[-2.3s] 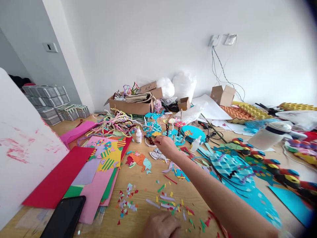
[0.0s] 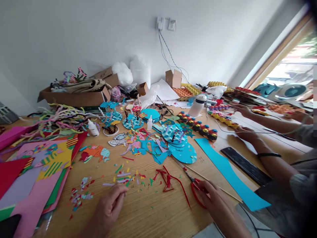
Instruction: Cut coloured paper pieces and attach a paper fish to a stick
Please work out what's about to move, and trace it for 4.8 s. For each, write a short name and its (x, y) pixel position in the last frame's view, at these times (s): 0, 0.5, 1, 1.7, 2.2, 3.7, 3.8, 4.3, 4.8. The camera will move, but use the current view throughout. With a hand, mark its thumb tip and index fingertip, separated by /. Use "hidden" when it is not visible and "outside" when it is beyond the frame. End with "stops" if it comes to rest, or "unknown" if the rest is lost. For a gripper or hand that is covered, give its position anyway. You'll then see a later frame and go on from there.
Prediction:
long red paper strip: (180, 183) (180, 183) (180, 183) (180, 183) (180, 183) (177, 179) (178, 178) (166, 157) (166, 154)
left hand: (124, 194)/(129, 193) (130, 200)/(135, 203) (88, 167)/(98, 160) (96, 204)/(110, 188) (104, 204)/(113, 188) (114, 186)/(117, 189) (115, 186)/(118, 190) (115, 188)/(117, 187) (111, 186)/(114, 182)
right hand: (198, 188)/(196, 189) (154, 203)/(151, 209) (132, 186)/(130, 195) (142, 191)/(134, 192) (143, 198)/(136, 202) (180, 179)/(178, 181) (180, 178)/(179, 182) (173, 158)/(173, 161) (170, 161)/(169, 162)

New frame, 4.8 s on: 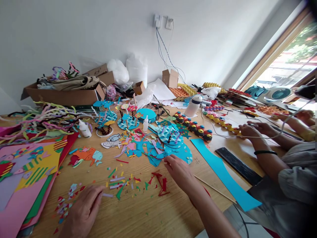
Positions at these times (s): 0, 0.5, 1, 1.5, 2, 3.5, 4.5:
bunch of red paper offcuts: (162, 184) (161, 183) (161, 178) (160, 175) (163, 164) (165, 163) (166, 168)
left hand: (102, 195)/(106, 190) (91, 197)/(98, 189) (97, 198)/(104, 193) (99, 199)/(107, 194) (99, 199)/(106, 195) (97, 199)/(104, 194) (89, 191)/(97, 187)
right hand: (166, 163)/(165, 165) (165, 181)/(165, 183) (166, 168)/(163, 173) (160, 178)/(160, 176) (166, 163)/(164, 165) (171, 169)/(170, 172) (128, 175)/(125, 176)

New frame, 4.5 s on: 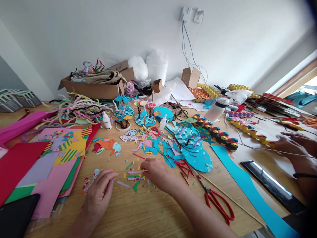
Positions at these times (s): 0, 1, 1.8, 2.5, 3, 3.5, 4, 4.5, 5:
lavender paper strip: (135, 172) (129, 181) (114, 179) (118, 185) (128, 174) (128, 171) (128, 169) (123, 172) (108, 170)
lavender paper strip: (134, 178) hidden (131, 178) (133, 176) (129, 172) hidden hidden hidden hidden
left hand: (113, 178)/(119, 176) (127, 184)/(128, 181) (118, 177)/(116, 179) (123, 179)/(120, 181) (132, 173)/(130, 170) (132, 171)/(129, 173) (132, 170)/(130, 171) (124, 171)/(121, 170) (109, 166)/(108, 165)
right hand: (145, 170)/(142, 171) (136, 184)/(135, 187) (134, 178)/(132, 178) (136, 171)/(134, 173) (131, 174)/(133, 168) (130, 174)/(130, 173) (130, 172)/(130, 183) (129, 178)/(128, 189) (139, 174)/(135, 177)

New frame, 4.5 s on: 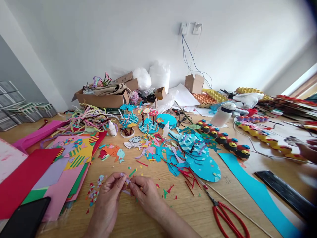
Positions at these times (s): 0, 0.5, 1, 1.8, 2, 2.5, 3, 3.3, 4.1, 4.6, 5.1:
lavender paper strip: (125, 178) (111, 176) (113, 178) (113, 178) (113, 179) (114, 179) (116, 180) (119, 182) (125, 185) (125, 185) (115, 178)
lavender paper strip: (126, 192) (126, 192) (124, 192) (122, 192) (123, 192) (122, 192) (122, 190) (128, 180) (128, 176) (126, 186) hidden
left hand: (126, 177)/(123, 176) (112, 172)/(111, 171) (113, 174)/(112, 174) (113, 176)/(112, 175) (113, 175)/(111, 174) (114, 175)/(112, 175) (116, 175)/(115, 176) (120, 177)/(119, 178) (127, 181)/(129, 175) (125, 181)/(124, 180) (114, 176)/(112, 175)
right hand: (131, 184)/(130, 196) (141, 182)/(138, 184) (133, 191)/(131, 193) (130, 191)/(127, 193) (132, 191)/(129, 192) (129, 190)/(128, 192) (132, 188)/(128, 191) (135, 179)/(131, 183) (133, 179)/(133, 176) (130, 184)/(127, 184) (150, 178)/(146, 180)

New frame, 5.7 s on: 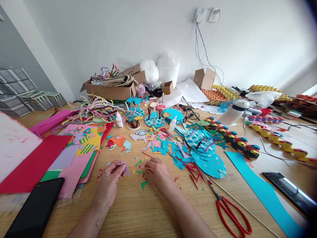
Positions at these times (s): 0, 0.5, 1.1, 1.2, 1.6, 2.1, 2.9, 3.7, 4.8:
lavender paper strip: (126, 169) (125, 167) (132, 174) (133, 174) (135, 175) (125, 165) (108, 179) (121, 177) (84, 192)
thin green paper strip: hidden hidden hidden hidden hidden hidden hidden (129, 177) (129, 171)
short red paper strip: (147, 155) (147, 155) (147, 155) (147, 155) (147, 155) (147, 155) (147, 155) (141, 156) (87, 193)
left hand: (126, 165)/(125, 164) (127, 166)/(126, 164) (136, 171)/(135, 171) (136, 171)/(136, 169) (136, 171)/(136, 170) (124, 165)/(122, 163) (111, 177)/(111, 176) (126, 173)/(126, 169) (95, 182)/(95, 185)
right hand: (148, 169)/(145, 169) (145, 170)/(143, 172) (144, 169)/(142, 171) (143, 170)/(141, 169) (140, 173)/(136, 168) (157, 170)/(150, 172) (158, 160)/(156, 164) (146, 157)/(144, 159) (146, 164)/(145, 168)

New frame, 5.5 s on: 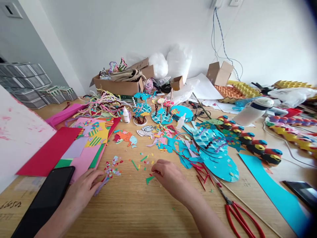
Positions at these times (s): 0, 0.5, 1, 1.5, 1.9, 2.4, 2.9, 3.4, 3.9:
lavender paper strip: (102, 185) (95, 189) (95, 189) (95, 189) (95, 189) (95, 189) (95, 189) hidden hidden
thin green paper strip: (135, 165) (135, 167) (136, 168) (137, 170) (134, 169) (99, 188) (99, 189) hidden hidden
thin green paper strip: (144, 159) (144, 159) (144, 159) (144, 159) (144, 159) (144, 159) (143, 158) (133, 167) (124, 184)
left hand: (104, 181)/(105, 178) (105, 179)/(106, 178) (115, 178)/(118, 178) (136, 169)/(136, 169) (136, 171)/(136, 172) (102, 184)/(99, 187) (98, 184)/(100, 185) (122, 178)/(124, 173) (123, 183)/(121, 189)
right hand: (156, 171)/(152, 176) (137, 160)/(135, 160) (135, 159)/(133, 159) (136, 161)/(135, 162) (134, 164)/(134, 165) (154, 154)/(150, 157) (149, 155)/(146, 157) (141, 167)/(139, 170) (131, 185)/(125, 188)

